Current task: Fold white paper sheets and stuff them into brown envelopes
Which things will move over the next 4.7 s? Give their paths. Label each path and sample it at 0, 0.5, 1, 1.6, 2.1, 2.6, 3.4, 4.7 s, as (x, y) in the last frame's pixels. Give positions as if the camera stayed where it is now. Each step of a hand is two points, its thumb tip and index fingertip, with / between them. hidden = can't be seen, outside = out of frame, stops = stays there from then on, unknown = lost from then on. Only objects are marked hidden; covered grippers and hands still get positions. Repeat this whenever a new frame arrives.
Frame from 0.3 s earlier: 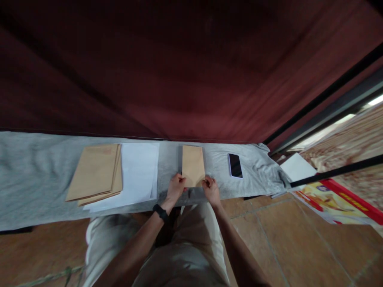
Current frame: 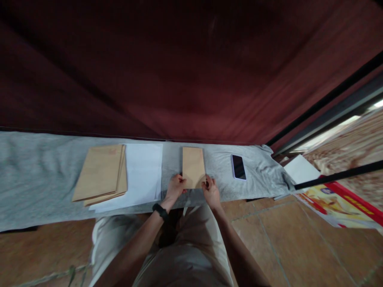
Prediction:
stack of brown envelopes: (102, 173) (102, 173) (102, 173) (102, 173) (113, 172) (116, 170) (74, 177) (74, 177)
left hand: (185, 180)/(186, 181) (189, 179)/(189, 179) (183, 177)/(181, 175) (97, 181)/(88, 179) (105, 179)/(95, 177) (108, 176)/(103, 178) (107, 179)/(101, 173) (119, 173)/(112, 167)
right hand: (205, 183)/(204, 176) (203, 183)/(204, 176) (197, 182)/(198, 173) (160, 184)/(160, 175) (160, 180)/(158, 175) (158, 179)/(157, 173) (155, 174)/(161, 173) (164, 168)/(165, 170)

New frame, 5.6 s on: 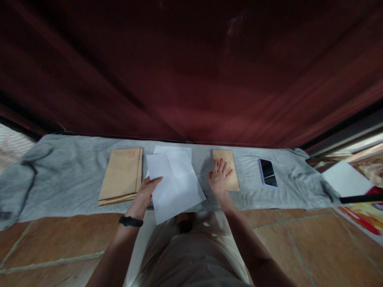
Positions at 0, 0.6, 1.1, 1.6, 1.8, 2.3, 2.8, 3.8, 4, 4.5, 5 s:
white paper sheet: (174, 183) (174, 184) (174, 180) (182, 181) (186, 180) (191, 178) stops
left hand: (164, 180)/(161, 177) (164, 181)/(160, 177) (165, 176)/(161, 171) (173, 176)/(170, 171) (176, 177)/(173, 172) (181, 174)/(178, 165) (195, 175)/(197, 166) (196, 165)/(196, 157) (192, 163)/(190, 155) (195, 185)/(196, 174) (178, 187)/(176, 176)
right hand: (212, 173)/(216, 161) (216, 171)/(225, 160) (223, 171)/(230, 160) unknown

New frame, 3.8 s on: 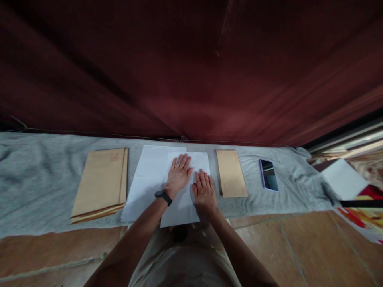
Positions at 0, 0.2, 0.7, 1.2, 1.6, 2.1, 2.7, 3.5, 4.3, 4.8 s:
left hand: (191, 169)/(191, 158) (187, 167)/(185, 156) (189, 192)/(191, 179) (170, 196)/(168, 182) (166, 186)/(163, 176) (170, 180)/(168, 170) (171, 178)/(167, 166) (179, 201)/(174, 185) (192, 217)/(194, 201) (191, 214)/(195, 200)
right hand: (195, 186)/(196, 174) (195, 186)/(196, 173) (195, 186)/(196, 174) (195, 186)/(196, 173) (195, 185)/(196, 173) (196, 181)/(199, 169) (193, 191)/(195, 178) (199, 196)/(200, 183) (203, 217)/(202, 201) (209, 212)/(202, 204)

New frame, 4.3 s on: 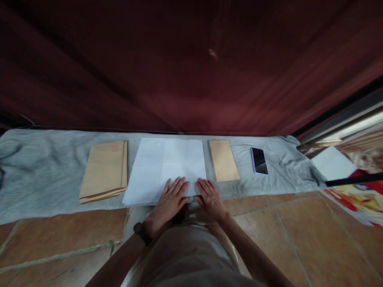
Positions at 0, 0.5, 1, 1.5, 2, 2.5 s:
left hand: (186, 198)/(188, 184) (185, 195)/(189, 184) (167, 192)/(171, 192) (163, 183)/(165, 183) (163, 173)/(160, 181) (162, 169)/(160, 173)
right hand: (196, 197)/(195, 184) (202, 193)/(196, 187) (203, 194)/(198, 190) (202, 181)/(201, 180) (201, 170)/(201, 167) (199, 166)/(202, 159)

